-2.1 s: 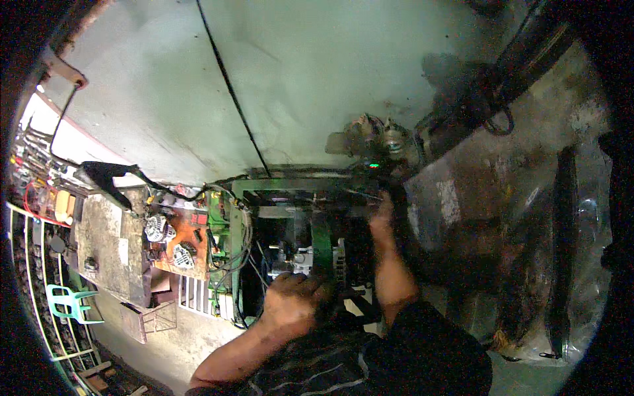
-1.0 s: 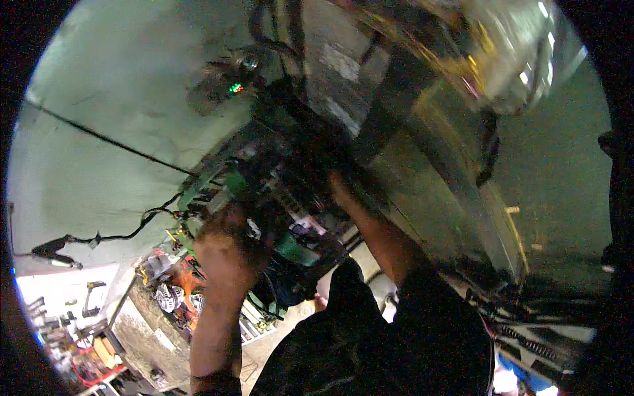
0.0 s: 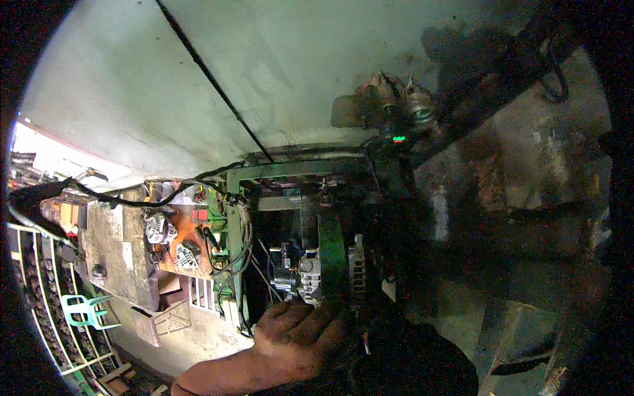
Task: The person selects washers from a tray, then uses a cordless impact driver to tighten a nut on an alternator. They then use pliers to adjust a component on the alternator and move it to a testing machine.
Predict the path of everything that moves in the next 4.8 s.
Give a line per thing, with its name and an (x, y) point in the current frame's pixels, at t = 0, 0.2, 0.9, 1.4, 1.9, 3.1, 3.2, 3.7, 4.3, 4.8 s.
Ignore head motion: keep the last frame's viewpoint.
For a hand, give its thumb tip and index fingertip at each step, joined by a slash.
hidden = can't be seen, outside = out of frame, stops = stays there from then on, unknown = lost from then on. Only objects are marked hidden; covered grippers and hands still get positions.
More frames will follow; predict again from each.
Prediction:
metal T-handle clamping screw: (322, 322) (321, 326) (306, 320) (309, 304) (290, 261) (317, 227) (313, 225) (317, 252) (344, 287) (344, 314)
thin metal tensioning crank handle: (374, 173) (374, 173) (374, 173) (374, 173) hidden hidden hidden hidden (369, 179) (324, 175)
left hand: (338, 335)/(340, 312) (338, 336)/(337, 312) (341, 321)/(330, 301) (338, 308)/(336, 282) (316, 265)/(300, 228) (329, 249)/(319, 233) (328, 250)/(318, 232) (327, 271)/(320, 241) (338, 303)/(337, 295) (349, 331)/(345, 329)
right hand: (352, 221)/(364, 213) (349, 223)/(361, 215) (357, 232)/(369, 222) (362, 245)/(374, 234) unknown

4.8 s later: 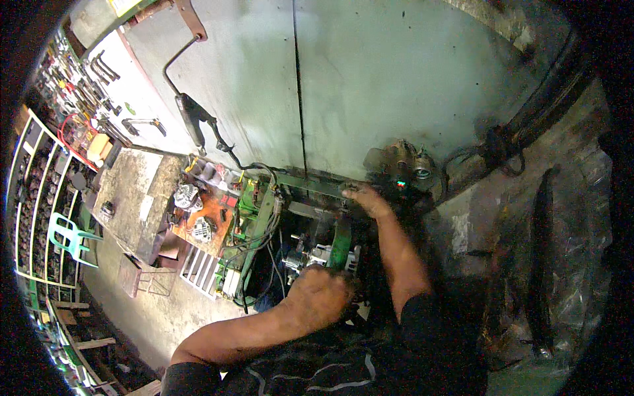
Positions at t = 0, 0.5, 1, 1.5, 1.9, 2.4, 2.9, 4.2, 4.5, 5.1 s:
black jumper cable clamp: (193, 117) (193, 117) (193, 117) (193, 117) (193, 117) (193, 117) (198, 133) (292, 239) (291, 238) (274, 245)
thin metal tensioning crank handle: (348, 194) (342, 204) (381, 207) (358, 198) (344, 203) (381, 212) (334, 214) hidden hidden hidden
left hand: (335, 296)/(332, 297) (341, 295)/(340, 291) (341, 294)/(344, 288) (347, 294)/(347, 290) (349, 292)/(349, 288) (252, 210)/(206, 172) (236, 115)/(227, 123) (286, 247)/(295, 229) (284, 246)/(300, 224) (215, 247)/(214, 243)
right hand: (343, 194)/(344, 197) (327, 204)/(342, 204) (368, 213)/(379, 215) (369, 203)/(366, 194) (366, 200)/(364, 196) (380, 223)/(392, 218) (403, 259)/(426, 255) (379, 309)/(396, 301) (375, 308)/(398, 297) (336, 333)/(339, 324)

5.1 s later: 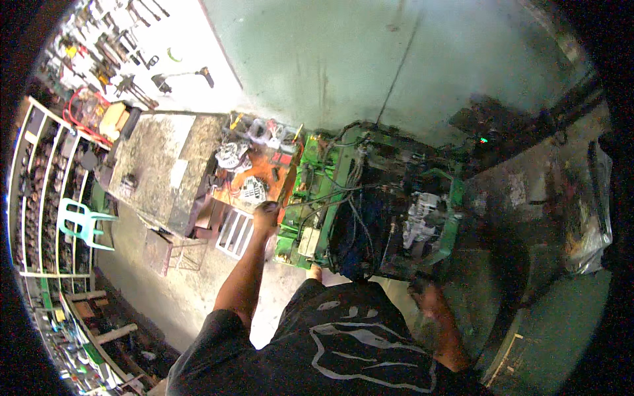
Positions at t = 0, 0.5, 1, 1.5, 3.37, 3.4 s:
left hand: (279, 206)/(275, 202) (311, 214)/(302, 203) (301, 246)/(298, 239) (302, 263)/(302, 250) (286, 330)/(287, 329) (285, 327)/(286, 327)
right hand: (415, 285)/(415, 276) (389, 307)/(394, 295) (358, 285)/(366, 279) (387, 274)/(390, 271) (462, 220)/(478, 199) (458, 217)/(476, 196)

